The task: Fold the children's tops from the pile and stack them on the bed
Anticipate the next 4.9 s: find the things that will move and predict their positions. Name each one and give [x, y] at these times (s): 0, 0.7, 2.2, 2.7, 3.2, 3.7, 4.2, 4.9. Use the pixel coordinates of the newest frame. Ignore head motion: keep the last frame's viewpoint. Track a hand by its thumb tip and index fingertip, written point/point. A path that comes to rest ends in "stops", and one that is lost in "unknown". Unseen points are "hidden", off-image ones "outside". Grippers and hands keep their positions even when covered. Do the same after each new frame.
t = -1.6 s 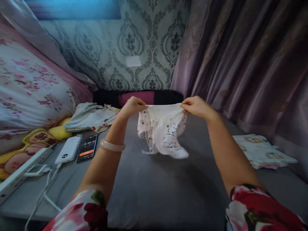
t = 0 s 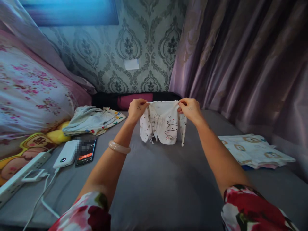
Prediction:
white printed baby top: [163, 121] [163, 123] [160, 144] [159, 137] stops
left hand: [148, 103]/[147, 103] [142, 107]/[145, 104] [151, 124]/[150, 125] [149, 120]/[149, 121] [148, 121]/[149, 120] [151, 120]/[151, 120] [163, 122]/[163, 121] [164, 129]/[170, 124]
right hand: [178, 103]/[176, 103] [188, 108]/[182, 106] [168, 124]/[168, 126] [167, 120]/[166, 121] [166, 120]/[166, 120] [165, 120]/[166, 121] [180, 122]/[179, 120] [190, 133]/[191, 134]

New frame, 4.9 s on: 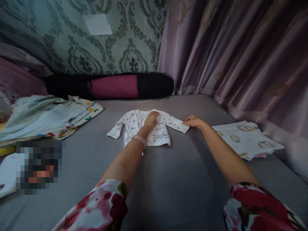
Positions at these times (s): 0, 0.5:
right hand: [183, 123]/[184, 124] [187, 114]/[187, 114]

